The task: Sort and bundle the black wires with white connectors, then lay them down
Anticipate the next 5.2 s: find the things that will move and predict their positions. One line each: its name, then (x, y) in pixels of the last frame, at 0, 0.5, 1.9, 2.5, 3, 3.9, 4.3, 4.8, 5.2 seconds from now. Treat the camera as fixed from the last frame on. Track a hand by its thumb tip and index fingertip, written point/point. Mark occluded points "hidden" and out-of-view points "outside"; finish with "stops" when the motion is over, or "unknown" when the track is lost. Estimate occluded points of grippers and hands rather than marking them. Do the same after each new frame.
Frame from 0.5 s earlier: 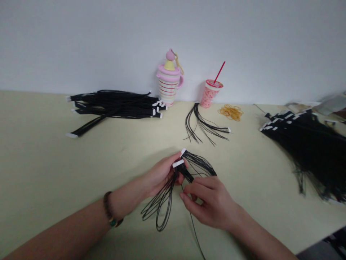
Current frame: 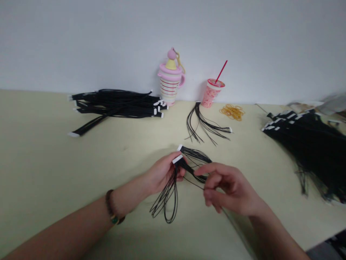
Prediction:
black wire harness with white connectors: (184, 170) (189, 175) (184, 186) (185, 195) (185, 193) (185, 195) (185, 200) (193, 198) (206, 202)
left hand: (180, 152)/(186, 162) (181, 151)/(186, 166) (182, 153)/(184, 170) (186, 159)/(187, 180) (185, 159)/(186, 178) (186, 160)/(187, 181) (189, 162)/(187, 185) (188, 163)/(189, 178) (198, 181)/(194, 186)
right hand: (206, 192)/(199, 180) (280, 137)/(259, 142) (196, 176)/(198, 184) (193, 175)/(194, 183) (192, 176)/(192, 184) (193, 175)/(193, 184) (191, 175)/(191, 184) (195, 173)/(191, 156) (207, 161)/(208, 148)

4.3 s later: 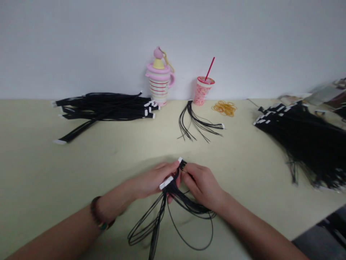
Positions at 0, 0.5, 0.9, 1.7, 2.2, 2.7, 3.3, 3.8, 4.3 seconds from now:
black wire harness with white connectors: (177, 199) (185, 197) (197, 199) (175, 168) (175, 184) (181, 176) (183, 163) (183, 173) (168, 176)
left hand: (180, 162)/(179, 184) (180, 162)/(181, 177) (189, 180)/(187, 185) (152, 135)/(154, 139) (181, 171)/(176, 179) (172, 166)/(175, 160) (130, 117)/(131, 122) (134, 122)/(133, 128) unknown
right hand: (183, 175)/(183, 183) (186, 172)/(182, 155) (197, 159)/(197, 146) (213, 151)/(212, 145) (206, 163)/(204, 160) (209, 174)/(204, 167) (239, 202)/(234, 203) (238, 213)/(232, 217) (214, 233)/(217, 230)

